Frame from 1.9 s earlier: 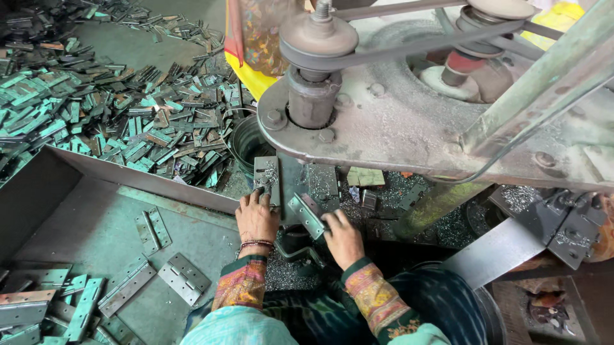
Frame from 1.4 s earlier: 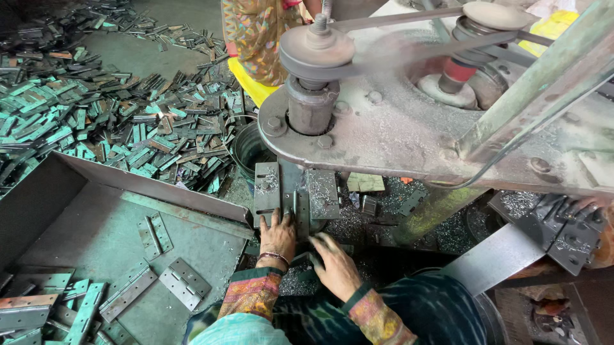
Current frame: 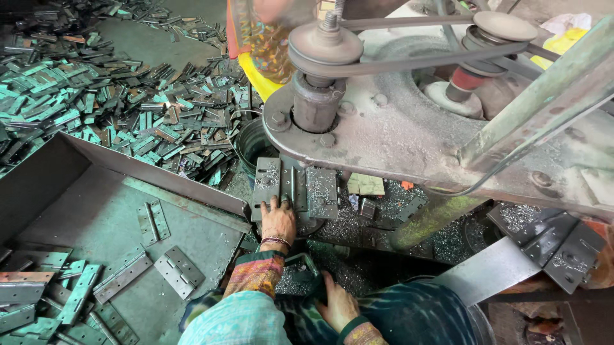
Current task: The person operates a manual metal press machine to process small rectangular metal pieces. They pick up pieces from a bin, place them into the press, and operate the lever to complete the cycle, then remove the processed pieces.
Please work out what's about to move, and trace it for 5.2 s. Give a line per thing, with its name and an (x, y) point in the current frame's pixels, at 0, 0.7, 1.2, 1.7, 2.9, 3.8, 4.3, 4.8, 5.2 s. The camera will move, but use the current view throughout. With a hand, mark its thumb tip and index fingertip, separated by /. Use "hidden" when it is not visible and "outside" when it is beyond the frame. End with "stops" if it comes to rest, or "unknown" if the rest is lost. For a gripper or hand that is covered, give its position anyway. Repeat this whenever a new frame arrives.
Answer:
steel hinge: (294, 189) (296, 188) (296, 183) (294, 184) (295, 172) stops
steel hinge: (179, 271) (179, 271) (179, 271) (179, 271) (179, 271) (179, 271) (181, 273) (207, 260) (208, 240)
bent metal lever with dark grip: (313, 267) (315, 268) (317, 271) (314, 274) (315, 266) (326, 274) (327, 270) (323, 274) (315, 270)
left hand: (292, 212)/(289, 212) (294, 213)/(291, 214) (293, 213)/(290, 212) (294, 214)/(289, 216) (298, 208)/(292, 196) (269, 217)/(262, 201) (197, 280)/(180, 274) (205, 269)/(185, 257) (203, 245)/(188, 232)
right hand: (318, 302)/(326, 268) (320, 304)/(329, 268) (317, 303)/(327, 272) (314, 304)/(325, 273) (321, 300)/(330, 269) (328, 306)/(337, 274) (331, 302)/(340, 269) (330, 305)/(336, 271) (320, 305)/(327, 272)

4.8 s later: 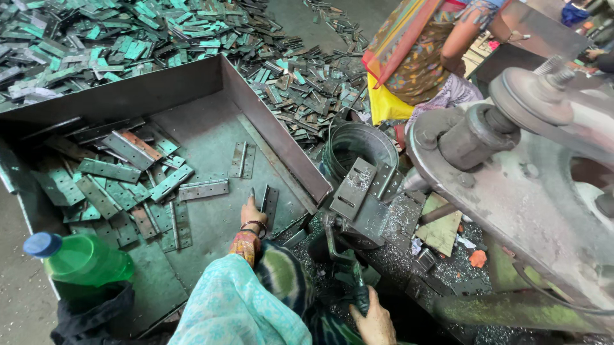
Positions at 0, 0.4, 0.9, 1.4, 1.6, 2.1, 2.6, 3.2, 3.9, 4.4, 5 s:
steel hinge: (269, 206) (280, 191) (377, 206) (377, 192) (380, 189) (385, 188) (378, 190) (383, 185) (382, 182) (385, 179) (375, 213)
bent metal lever with dark grip: (358, 278) (358, 271) (359, 263) (361, 264) (360, 264) (355, 273) (352, 276) (352, 268) (352, 268) (355, 263) (361, 268)
left hand: (262, 212)/(252, 194) (274, 192)/(267, 175) (356, 241)/(368, 219) (358, 227)/(362, 217) (362, 223)/(363, 214) (365, 217)/(368, 206) (363, 212)/(362, 206) (367, 201)/(371, 196) (368, 199)/(370, 187) (369, 198)/(370, 187) (346, 237)/(356, 225)
right hand: (351, 307)/(371, 283) (346, 301)/(366, 279) (347, 293)/(367, 271) (348, 294)/(368, 271) (348, 296)/(368, 274) (342, 295)/(365, 275) (336, 300)/(361, 280) (338, 299)/(359, 279) (339, 298)/(361, 279) (344, 297)/(364, 275) (350, 301)/(371, 277)

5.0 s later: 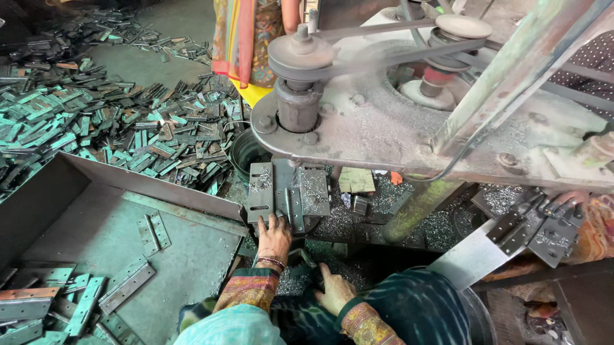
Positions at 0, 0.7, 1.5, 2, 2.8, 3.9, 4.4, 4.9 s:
steel hinge: (291, 209) (307, 210) (288, 199) (287, 194) (288, 192) (288, 185) (285, 177) (287, 173)
bent metal lever with dark grip: (309, 261) (306, 256) (306, 257) (310, 262) (310, 258) (312, 272) (308, 264) (322, 271)
left hand: (282, 244)/(285, 228) (285, 203)/(285, 198) (282, 220)/(284, 214) (279, 220)/(285, 210) (285, 216)/(283, 210) (287, 207)/(286, 200) (286, 201)/(281, 190) (285, 204)/(277, 191)
right hand: (317, 294)/(323, 261) (322, 223)/(324, 212) (313, 283)/(316, 253) (317, 293)/(321, 260) (319, 292)/(324, 260) (312, 304)/(321, 273) (315, 297)/(321, 265) (327, 300)/(334, 269)

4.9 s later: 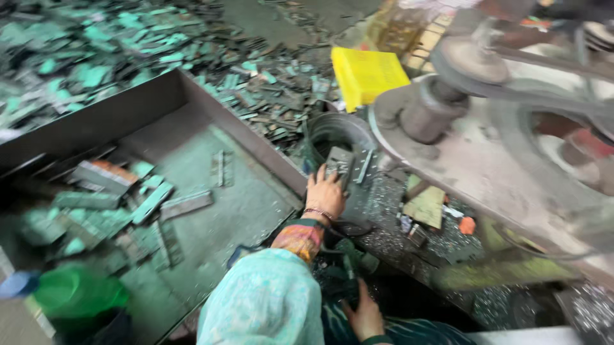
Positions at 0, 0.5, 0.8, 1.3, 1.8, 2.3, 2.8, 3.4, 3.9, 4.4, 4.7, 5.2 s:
steel hinge: (165, 245) (144, 244) (177, 234) (238, 240) (250, 202) (354, 194) (359, 191) (361, 178) (360, 171) stops
bent metal lever with dark grip: (349, 271) (355, 264) (354, 262) (349, 265) (342, 257) (344, 253) (346, 255) (343, 264) (342, 260) (341, 254) (342, 262) (341, 255)
left hand: (345, 193)/(342, 177) (185, 243)/(179, 235) (192, 245)/(191, 238) (236, 250)/(230, 230) (239, 203)/(236, 183) (333, 202)/(335, 186) (334, 221)/(340, 199) (338, 206)/(340, 196) (343, 197)/(341, 189) (340, 190)/(343, 183) (341, 191)/(345, 181) (342, 186)/(345, 171)
right hand: (343, 300)/(361, 275) (352, 296)/(368, 268) (352, 294)/(369, 267) (346, 297)/(363, 269) (338, 290)/(355, 263) (339, 290)/(357, 261) (341, 289)/(361, 259) (337, 293)/(354, 269) (336, 288)/(355, 265) (339, 288)/(356, 261) (332, 290)/(352, 267) (337, 290)/(356, 264)

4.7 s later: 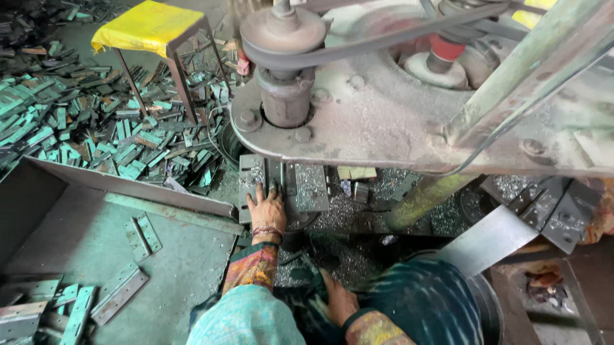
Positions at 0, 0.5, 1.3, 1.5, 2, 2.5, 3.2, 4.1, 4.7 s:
steel hinge: (282, 177) (279, 176) (278, 195) (280, 205) (282, 218) (307, 208) (281, 197) (280, 180) (281, 176)
left hand: (278, 202)/(278, 189) (277, 196)/(273, 179) (280, 227)/(277, 227) (282, 240)/(281, 228) (274, 221)/(274, 205) (274, 208)/(270, 193) (280, 228)/(279, 215) (281, 207)/(278, 196) (282, 196)/(280, 191)
right hand: (313, 299)/(322, 267) (317, 297)/(323, 262) (311, 291)/(319, 260) (321, 276)/(319, 256) (330, 262)/(326, 251) (325, 219)/(329, 207) (313, 286)/(316, 250) (315, 296)/(324, 264) (318, 300)/(322, 266)

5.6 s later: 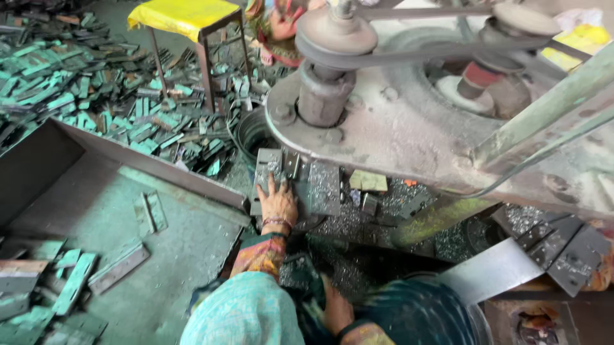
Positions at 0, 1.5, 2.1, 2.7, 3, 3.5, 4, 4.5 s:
steel hinge: (119, 268) (188, 284) (178, 279) (173, 271) (238, 216) (288, 203) (289, 194) (292, 187)
left hand: (294, 196)/(288, 180) (194, 290)/(188, 289) (178, 292)/(173, 275) (178, 279)/(162, 260) (238, 221)/(233, 199) (293, 246)/(300, 222) (283, 236)/(299, 214) (288, 212)/(288, 207)
right hand: (311, 303)/(324, 272) (329, 302)/(337, 268) (322, 305)/(331, 270) (316, 305)/(325, 270) (314, 304)/(323, 268) (312, 300)/(322, 264) (314, 314)/(324, 279) (317, 298)/(327, 265)

